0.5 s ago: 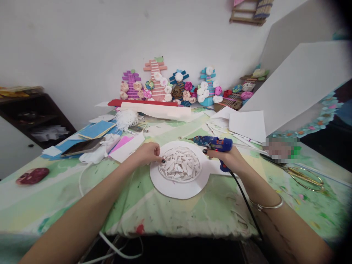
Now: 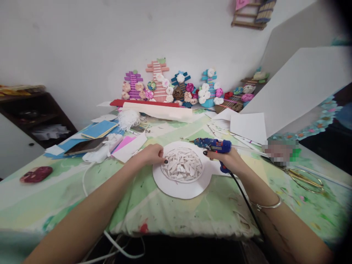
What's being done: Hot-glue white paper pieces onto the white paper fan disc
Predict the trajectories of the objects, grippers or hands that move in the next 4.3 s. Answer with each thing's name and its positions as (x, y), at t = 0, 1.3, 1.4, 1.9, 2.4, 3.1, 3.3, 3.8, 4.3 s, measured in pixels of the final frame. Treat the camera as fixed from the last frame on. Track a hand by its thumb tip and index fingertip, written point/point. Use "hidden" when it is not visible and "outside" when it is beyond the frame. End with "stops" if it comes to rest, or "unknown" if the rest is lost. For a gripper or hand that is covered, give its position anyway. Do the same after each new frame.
blue hot glue gun: (214, 147) (214, 148) (211, 151) (210, 155) (211, 155) (228, 139) (240, 134) (245, 133) (244, 133)
small white paper piece: hidden (158, 147) (166, 147) (179, 153) (178, 150) (180, 147) hidden hidden hidden
left hand: (165, 161)/(159, 159) (157, 148)/(158, 148) (164, 148)/(166, 147) (180, 158)/(180, 154) (180, 154)/(179, 150) (186, 150)/(188, 151) (193, 151)/(194, 155) (196, 150)/(191, 153) (192, 152)/(189, 156)
right hand: (206, 152)/(210, 155) (205, 156)/(204, 153) (204, 158)/(202, 156) (202, 164)/(199, 157) (204, 164)/(201, 157) (218, 145)/(220, 148) (227, 139)/(229, 141) (231, 137)/(233, 139) (231, 138)/(232, 139)

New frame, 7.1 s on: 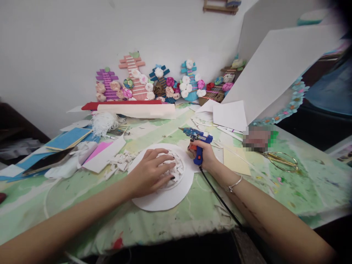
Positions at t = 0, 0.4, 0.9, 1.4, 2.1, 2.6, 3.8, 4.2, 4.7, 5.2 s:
blue hot glue gun: (198, 138) (198, 138) (198, 138) (205, 134) (200, 136) (194, 139) (182, 152) (185, 149) (204, 134) (207, 132)
small white paper piece: hidden hidden hidden hidden (112, 172) (136, 147) (145, 152) (144, 150) hidden hidden
left hand: (170, 176)/(177, 166) (174, 178)/(175, 169) (174, 176)/(174, 168) (173, 195)/(175, 167) (110, 175)/(108, 177) (138, 147)/(137, 150) (149, 156)/(146, 153) (147, 153)/(144, 151) (163, 158)/(168, 159) (178, 163)/(173, 168)
right hand: (192, 143)/(192, 145) (192, 143)/(192, 145) (192, 143)/(192, 145) (200, 138)/(200, 139) (194, 141)/(195, 142) (188, 147)/(188, 147) (177, 164)/(177, 162) (181, 160)/(181, 158) (196, 144)/(196, 141) (198, 142)/(200, 141)

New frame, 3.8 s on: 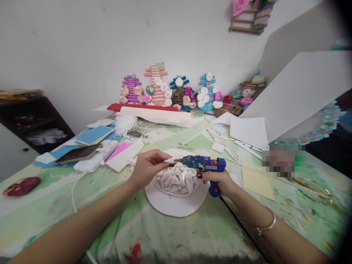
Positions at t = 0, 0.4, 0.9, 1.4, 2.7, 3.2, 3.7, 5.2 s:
blue hot glue gun: (205, 164) (209, 162) (230, 149) (234, 148) (232, 148) (231, 149) (229, 150) (219, 154)
left hand: (173, 164)/(171, 160) (172, 161)/(168, 158) (185, 168)/(189, 169) (197, 174)/(192, 178) (191, 187)/(196, 180) (186, 181)/(197, 175) (185, 180)/(193, 177) (129, 161)/(138, 159)
right hand: (199, 176)/(198, 174) (204, 173)/(204, 171) (220, 158)/(220, 156) (223, 157)/(225, 156) (222, 157)/(223, 157) (221, 159)/(221, 157) (220, 157)/(220, 156) (210, 164)/(211, 161)

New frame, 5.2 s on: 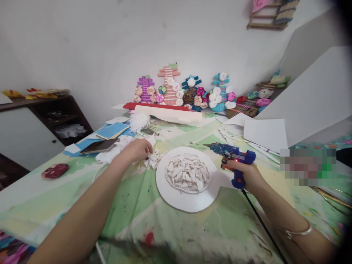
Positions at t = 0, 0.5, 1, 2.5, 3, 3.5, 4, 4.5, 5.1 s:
blue hot glue gun: (234, 154) (228, 156) (227, 159) (226, 161) (222, 165) (223, 164) (221, 166) (224, 162) (232, 157)
small white paper piece: hidden (151, 158) (169, 149) (188, 157) (190, 161) (187, 158) (187, 160) (186, 158) (188, 162)
left hand: (143, 156)/(151, 155) (147, 158)/(149, 159) (171, 150)/(166, 150) (188, 161)/(187, 151) (189, 159)/(190, 158) (188, 164)/(186, 156) (188, 164)/(186, 158) (187, 163)/(185, 156) (186, 163)/(190, 161)
right hand: (224, 164)/(225, 161) (221, 166)/(221, 164) (219, 170)/(218, 165) (219, 173)/(217, 168) (214, 177)/(210, 165) (215, 176)/(212, 166) (211, 176)/(205, 170) (215, 171)/(217, 172) (221, 164)/(220, 160)

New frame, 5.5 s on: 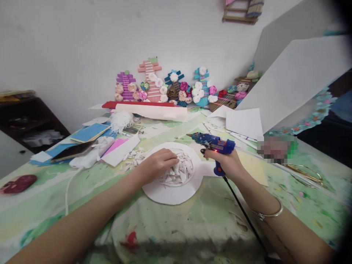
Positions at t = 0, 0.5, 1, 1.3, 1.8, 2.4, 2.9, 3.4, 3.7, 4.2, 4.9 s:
blue hot glue gun: (215, 144) (214, 144) (214, 145) (212, 146) (211, 146) (210, 146) (211, 147) (209, 148) (208, 148) (203, 154) (200, 160)
small white paper piece: hidden hidden hidden hidden hidden hidden hidden (139, 156) (138, 155) (162, 152) (167, 157)
left hand: (175, 164)/(180, 165) (169, 160)/(177, 163) (168, 162)/(176, 162) (173, 181)/(181, 176) (174, 179)/(179, 175) (175, 177)/(179, 169) (136, 146)/(139, 146) (137, 157)/(136, 158) (136, 154)/(135, 156) (162, 155)/(164, 152) (167, 160)/(170, 157)
right hand: (203, 151)/(205, 151) (203, 151)/(204, 150) (203, 152)/(204, 150) (201, 153)/(202, 150) (201, 153)/(200, 148) (200, 154)/(200, 150) (200, 154)/(199, 149) (199, 155)/(198, 149) (199, 155)/(197, 149) (194, 164)/(193, 162) (190, 169)/(189, 164)

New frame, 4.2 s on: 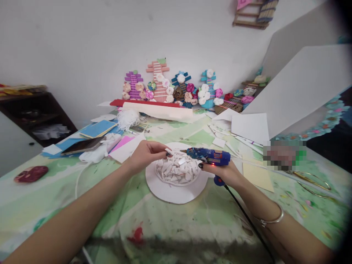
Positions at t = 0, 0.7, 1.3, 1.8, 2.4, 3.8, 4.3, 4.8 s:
small white paper piece: (169, 152) (175, 157) (172, 153) (166, 157) (169, 159) hidden hidden hidden
left hand: (170, 154)/(171, 152) (174, 159)/(178, 157) (171, 156)/(175, 152) (165, 157)/(168, 157) (167, 160)/(170, 162) (142, 149)/(147, 151) (142, 154)/(146, 153) (143, 162)/(146, 159)

